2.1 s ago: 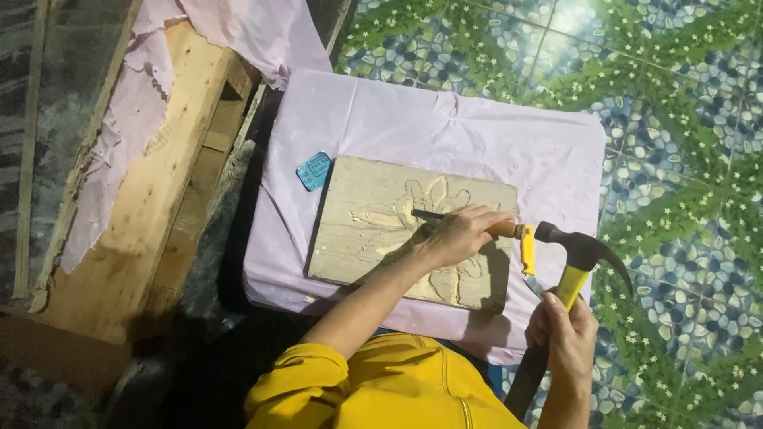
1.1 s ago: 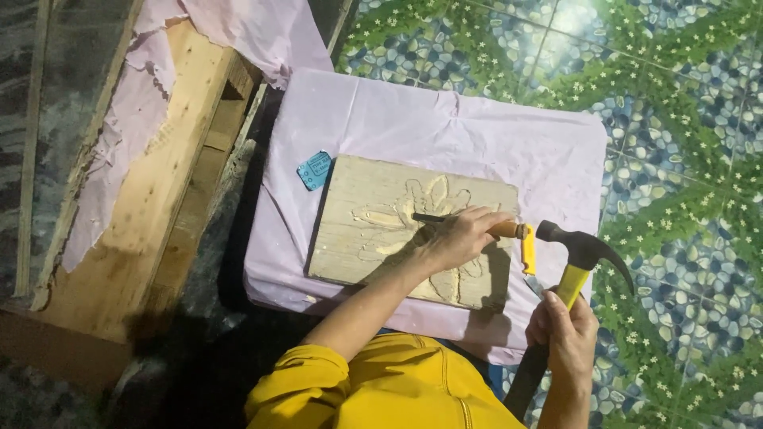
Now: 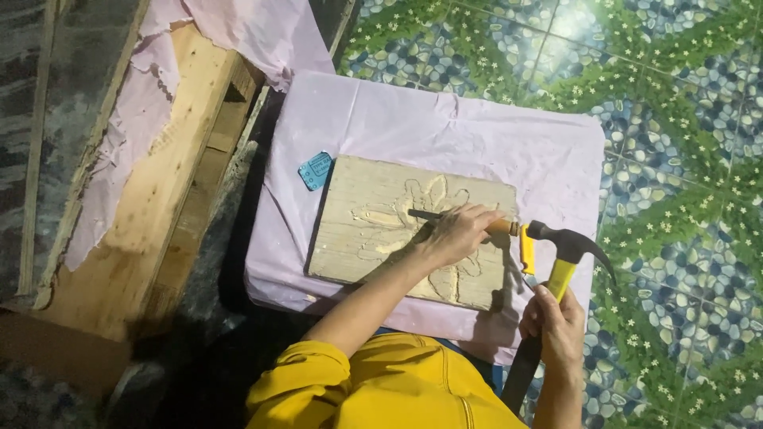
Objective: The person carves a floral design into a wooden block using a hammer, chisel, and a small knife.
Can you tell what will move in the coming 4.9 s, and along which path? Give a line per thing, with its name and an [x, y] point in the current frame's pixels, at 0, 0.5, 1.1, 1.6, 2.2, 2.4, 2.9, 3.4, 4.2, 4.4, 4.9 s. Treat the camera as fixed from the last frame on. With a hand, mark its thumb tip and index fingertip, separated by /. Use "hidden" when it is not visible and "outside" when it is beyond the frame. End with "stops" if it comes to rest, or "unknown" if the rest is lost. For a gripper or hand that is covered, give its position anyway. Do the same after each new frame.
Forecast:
yellow and black claw hammer: [558, 282] [560, 283] [559, 283] [554, 287] [515, 273] [506, 272] [506, 274] [517, 273] [541, 247] [548, 239] [544, 233]
wooden-handled chisel: [464, 220] [464, 225] [465, 225] [399, 198] [379, 214] [379, 215] [426, 222] [454, 217] [459, 213] stops
left hand: [484, 232]/[504, 214] [482, 230]/[509, 215] [483, 235]/[510, 215] [439, 195]/[445, 188] [414, 221]/[401, 197] [413, 218]/[401, 195] [455, 222]/[449, 210] [484, 215]/[478, 205] [494, 216]/[483, 201] [493, 214]/[482, 200] [497, 218]/[489, 206]
right hand: [542, 289]/[538, 292] [541, 291]/[538, 292] [542, 294]/[537, 294] [537, 296]/[533, 295] [502, 279]/[500, 285] [499, 280]/[497, 285] [497, 281]/[494, 287] [507, 280]/[501, 285] [529, 251]/[523, 254] [537, 244]/[531, 249] [531, 237]/[527, 245]

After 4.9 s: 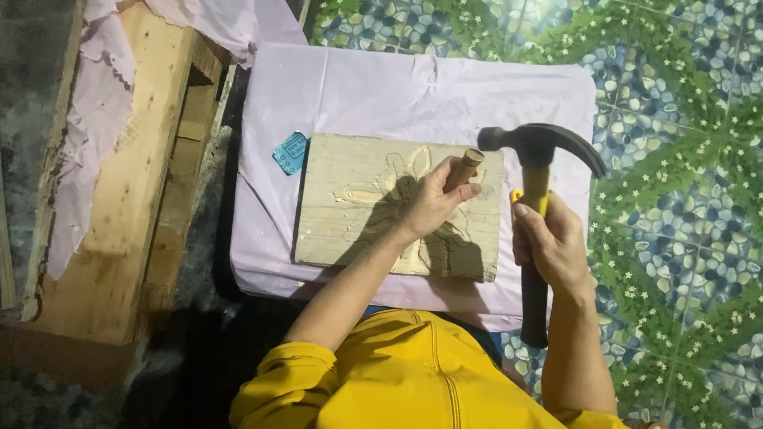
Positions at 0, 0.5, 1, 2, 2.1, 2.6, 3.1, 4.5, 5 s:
yellow and black claw hammer: [535, 199] [538, 196] [553, 190] [539, 197] [546, 192] [538, 201] [541, 202] [525, 208] [531, 205]
right hand: [522, 204]/[518, 212] [526, 199]/[521, 206] [541, 191]/[536, 199] [526, 199]/[523, 209] [533, 194]/[528, 200] [524, 203]/[521, 211] [529, 206]/[524, 211] [515, 213]/[513, 217] [520, 209]/[515, 216]

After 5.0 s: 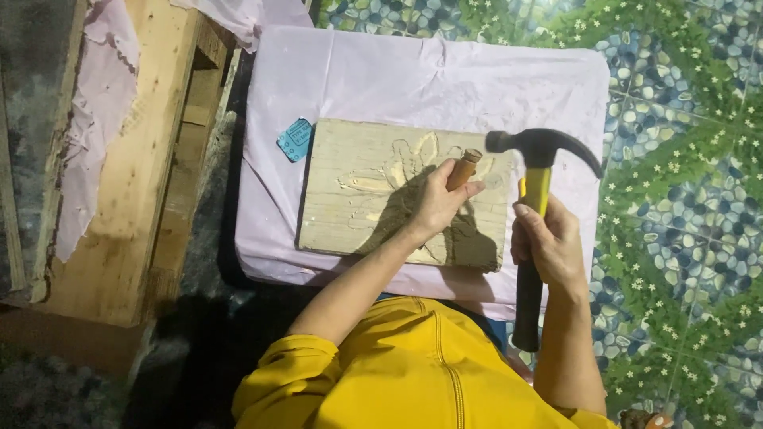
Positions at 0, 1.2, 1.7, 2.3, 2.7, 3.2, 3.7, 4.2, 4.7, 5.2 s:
yellow and black claw hammer: [535, 200] [548, 196] [530, 200] [543, 191] [543, 187] [531, 190] [537, 182] [542, 180] [538, 182] [541, 176]
wooden-handled chisel: [451, 187] [452, 180] [452, 184] [454, 181] [451, 174] [450, 178] [452, 171] stops
left hand: [487, 183]/[473, 174] [492, 178]/[478, 163] [490, 182]/[477, 171] [492, 177]/[479, 165] [489, 171]/[476, 157] [488, 172]/[477, 159] [489, 165]/[478, 153] [491, 164]/[480, 151] [488, 162]/[476, 149] [484, 162]/[476, 148]
right hand: [524, 204]/[519, 211] [534, 201]/[529, 203] [517, 203]/[513, 209] [528, 193]/[524, 199] [529, 189]/[525, 194] [518, 194]/[514, 201] [523, 184]/[519, 193] [528, 184]/[522, 189] [524, 187]/[519, 193] [526, 178]/[521, 187]

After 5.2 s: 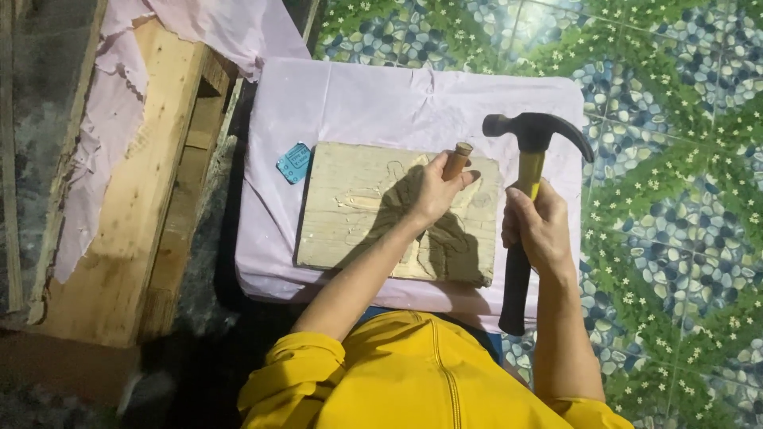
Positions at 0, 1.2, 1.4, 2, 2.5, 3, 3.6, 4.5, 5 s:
yellow and black claw hammer: [528, 186] [528, 178] [519, 183] [529, 179] [513, 193] [533, 187] [513, 195] [528, 192] [511, 202]
left hand: [475, 175]/[467, 163] [473, 175]/[465, 162] [475, 174]/[463, 161] [471, 180]/[468, 165] [466, 185]/[466, 171] [467, 183]/[466, 168] [476, 183]/[465, 173] [472, 184]/[460, 175] [462, 191]/[460, 180]
right hand: [514, 188]/[510, 197] [515, 183]/[511, 190] [509, 188]/[505, 196] [515, 183]/[511, 193] [501, 199]/[500, 207] [519, 191]/[515, 199] [501, 203]/[500, 208] [515, 197]/[512, 203] [499, 210]/[498, 215]

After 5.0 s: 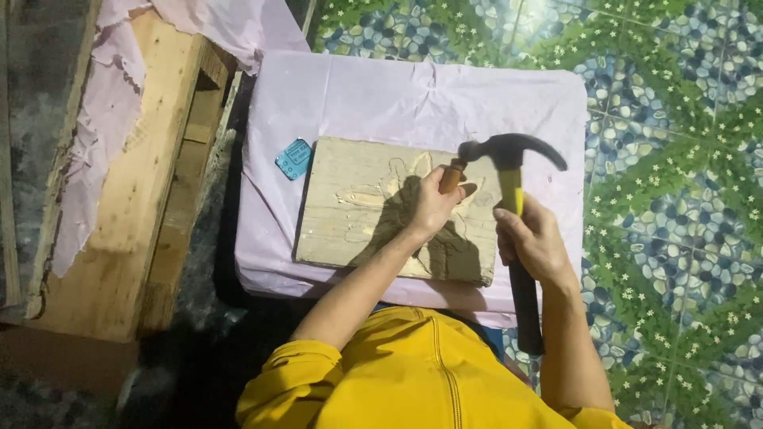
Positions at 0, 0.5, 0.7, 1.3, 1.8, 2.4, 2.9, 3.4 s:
yellow and black claw hammer: [513, 203] [515, 198] [524, 192] [510, 200] [524, 194] [518, 190] [526, 188] [510, 191]
left hand: [464, 191]/[461, 180] [473, 182]/[461, 181] [473, 181]/[459, 182] [470, 187]/[461, 186] [471, 169]/[455, 170] [466, 177]/[462, 175] [466, 171]/[460, 169] [471, 174]/[464, 171]
right hand: [501, 210]/[500, 215] [503, 205]/[501, 211] [510, 197]/[508, 202] [499, 207]/[497, 212] [512, 201]/[508, 204] [504, 195]/[501, 198] [510, 194]/[507, 197] [497, 201]/[495, 204]

